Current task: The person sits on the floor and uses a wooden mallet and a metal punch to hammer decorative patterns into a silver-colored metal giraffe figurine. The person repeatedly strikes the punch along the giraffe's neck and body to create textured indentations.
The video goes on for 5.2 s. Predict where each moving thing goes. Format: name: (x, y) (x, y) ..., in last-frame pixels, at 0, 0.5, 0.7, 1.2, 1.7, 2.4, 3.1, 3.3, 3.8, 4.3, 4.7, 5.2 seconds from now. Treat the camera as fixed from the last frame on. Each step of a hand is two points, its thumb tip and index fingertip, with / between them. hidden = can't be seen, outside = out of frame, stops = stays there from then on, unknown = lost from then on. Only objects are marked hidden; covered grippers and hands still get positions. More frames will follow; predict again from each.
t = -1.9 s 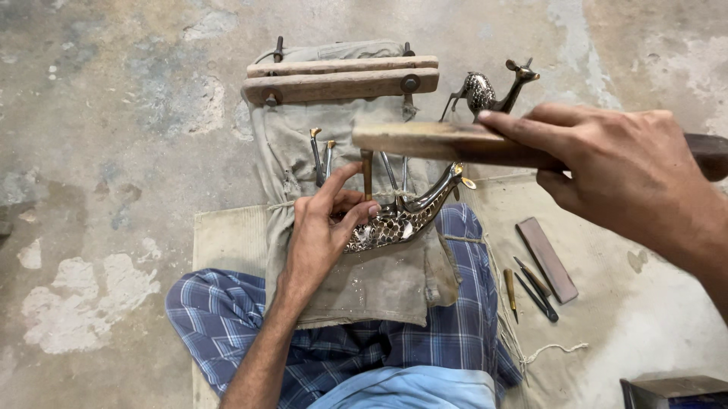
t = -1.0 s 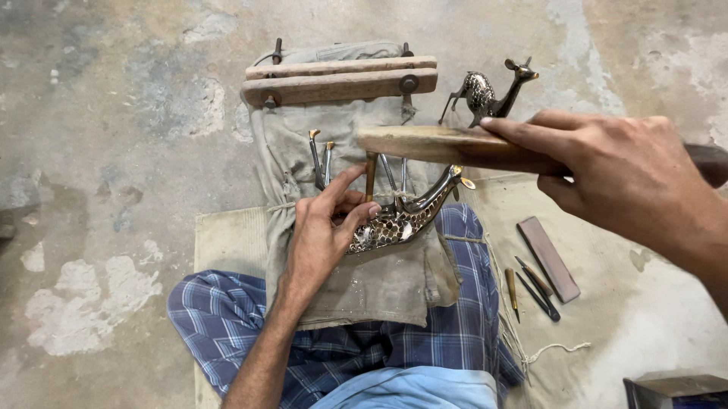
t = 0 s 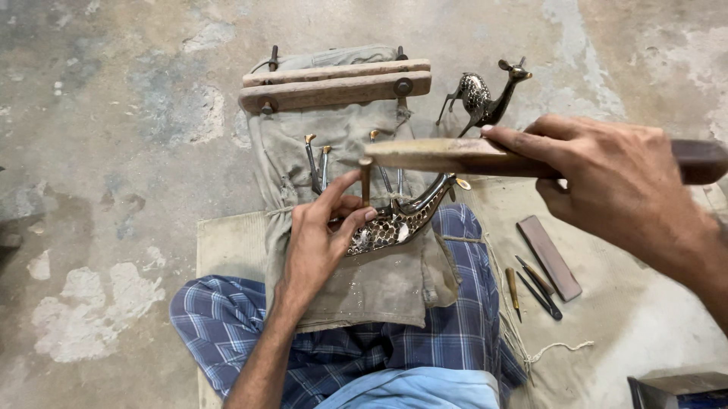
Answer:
wooden mallet stick: (544, 159) (498, 140) (486, 123) (491, 127) (535, 152) (540, 153) (539, 150) (538, 155) (503, 147) (552, 254) (504, 231) (470, 267)
metal punch: (366, 185) (372, 189) (373, 188) (368, 183) (368, 179) (370, 179) (372, 178) (373, 179) (373, 181) (385, 218) (398, 245) (401, 253)
left hand: (370, 212)/(361, 173) (371, 213)/(366, 176) (372, 214)/(365, 175) (376, 212)/(363, 174) (374, 208)/(362, 170) (375, 207)/(365, 169) (377, 208)/(367, 170) (378, 209)/(368, 170) (375, 209)/(368, 169) (376, 244)/(393, 215) (372, 259)/(404, 245) (361, 237)/(407, 244)
right hand: (549, 177)/(506, 135) (527, 177)/(491, 127) (522, 179)/(486, 118) (530, 172)/(496, 117) (541, 166)/(498, 119) (548, 169)/(508, 124) (543, 172)/(505, 121) (543, 174)/(501, 124) (536, 185)/(507, 126) (474, 275)/(487, 264) (471, 273)/(484, 266) (478, 277)/(494, 271)

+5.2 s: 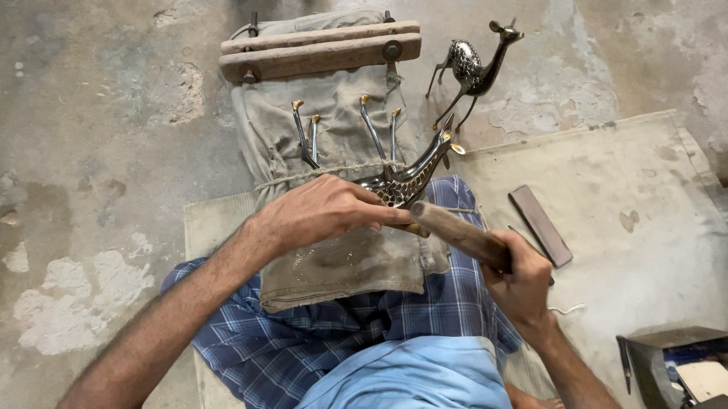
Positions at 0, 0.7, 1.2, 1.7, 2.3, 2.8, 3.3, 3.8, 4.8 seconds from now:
wooden mallet stick: (472, 240) (494, 230) (528, 253) (530, 265) (499, 256) (527, 266) (516, 272) (479, 260) (541, 254)
metal punch: (406, 226) (402, 219) (407, 222) (407, 223) (410, 220) (412, 220) (413, 222) (410, 224) (405, 210)
left hand: (365, 211)/(412, 216) (375, 228)/(411, 211) (370, 217)/(412, 209) (372, 217)/(411, 214) (371, 218)/(413, 212) (371, 218)/(417, 212) (369, 209)/(415, 212) (365, 208)/(412, 216) (375, 225)/(409, 202)
right hand: (480, 250)/(495, 243) (483, 264)/(506, 238) (495, 265)/(524, 243) (498, 276)/(522, 248) (495, 277)/(519, 250) (493, 278)/(519, 256) (491, 286)/(509, 257) (490, 289)/(507, 256) (499, 252)/(514, 243)

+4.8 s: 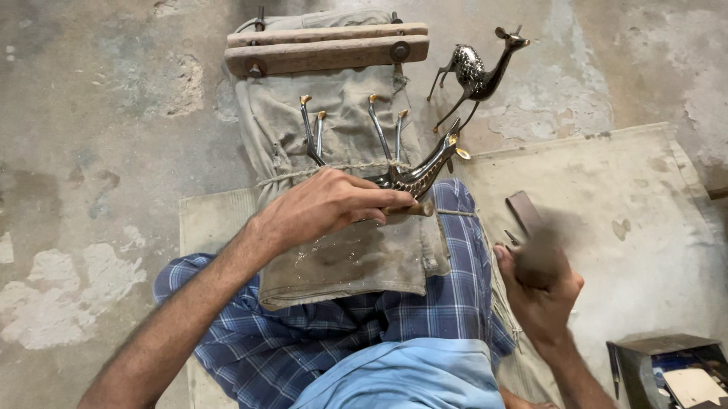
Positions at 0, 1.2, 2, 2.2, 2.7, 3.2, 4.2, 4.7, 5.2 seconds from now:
wooden mallet stick: (540, 256) (480, 230) (526, 232) (507, 231) (548, 252) (549, 270) (525, 232) (536, 232) (513, 244)
right hand: (500, 253)/(514, 244) (505, 255)/(519, 232) (501, 255)/(517, 236) (506, 257)/(523, 233) (504, 257)/(522, 239) (457, 278)/(468, 265) (495, 261)/(520, 225) (497, 267)/(517, 239) (494, 271)/(506, 241)

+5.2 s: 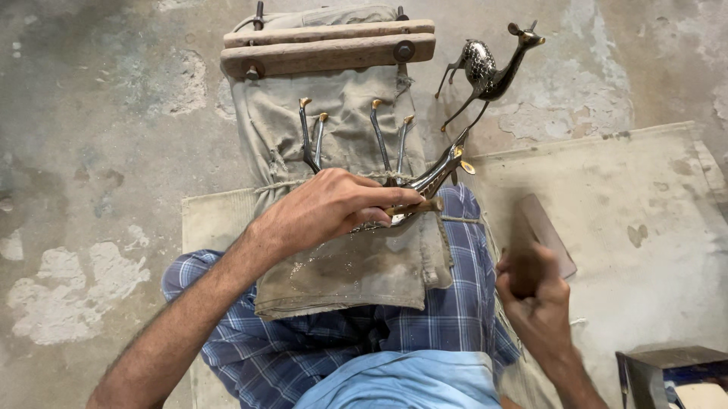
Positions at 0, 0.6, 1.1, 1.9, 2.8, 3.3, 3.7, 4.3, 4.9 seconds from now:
wooden mallet stick: (521, 248) (525, 243) (544, 244) (518, 228) (506, 220) (520, 214) (511, 222) (489, 225) (552, 223)
metal punch: (415, 208) (417, 208) (417, 210) (416, 195) (418, 193) (420, 194) stops
left hand: (387, 229)/(420, 204) (388, 228)/(422, 206) (386, 227)/(421, 208) (385, 219)/(415, 192) (388, 217)/(420, 186) (391, 217)/(421, 188) (391, 217)/(424, 188) stops
right hand: (501, 275)/(514, 245) (498, 272)/(523, 240) (497, 273)/(508, 250) (466, 276)/(475, 266) (495, 262)/(521, 227) (515, 255)/(540, 208) (513, 258)/(538, 214) (508, 262)/(525, 226) (506, 261)/(529, 230)

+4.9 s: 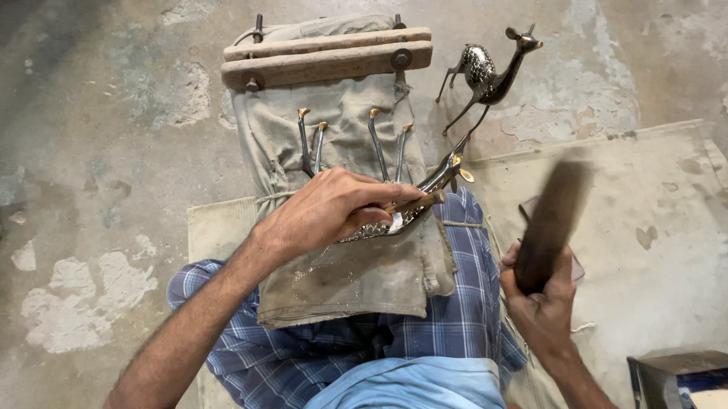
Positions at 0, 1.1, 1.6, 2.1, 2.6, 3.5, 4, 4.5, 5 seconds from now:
wooden mallet stick: (551, 227) (536, 271) (517, 224) (491, 231) (492, 219) (504, 229) (486, 227) (492, 227) (515, 228)
metal punch: (417, 202) (408, 188) (414, 197) (412, 195) (413, 194) (413, 194) stops
left hand: (386, 227)/(419, 200) (381, 212)/(405, 183) (383, 217)/(417, 194) (384, 216)/(410, 190) (383, 216)/(411, 187) (385, 217)/(413, 187) (389, 218)/(416, 187) (385, 219)/(414, 191) (382, 218)/(414, 195)
right hand: (505, 266)/(527, 235) (470, 292)/(483, 267) (492, 269)/(515, 230) (491, 274)/(512, 231) (504, 266)/(524, 217) (503, 269)/(522, 223) (501, 271)/(522, 224) (499, 276)/(523, 225) (502, 268)/(527, 222)

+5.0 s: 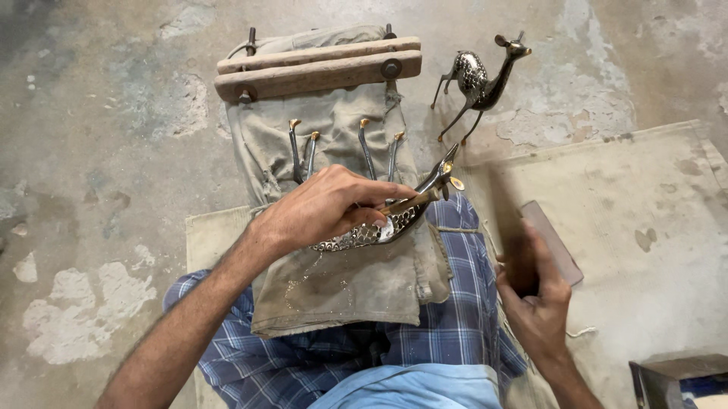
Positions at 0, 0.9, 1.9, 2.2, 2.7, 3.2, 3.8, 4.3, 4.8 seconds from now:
wooden mallet stick: (512, 231) (535, 277) (518, 253) (494, 247) (488, 242) (535, 250) (479, 247) (486, 251) (507, 255)
left hand: (378, 223)/(409, 199) (383, 218)/(412, 189) (379, 217)/(408, 201) (387, 219)/(417, 201) stops
right hand: (499, 272)/(523, 225) (470, 300)/(485, 269) (469, 290)/(488, 278) (472, 296)/(495, 266) (473, 293)/(498, 253) (485, 290)/(515, 253) (488, 299)/(508, 252) (486, 302)/(510, 256) (483, 303)/(503, 265)

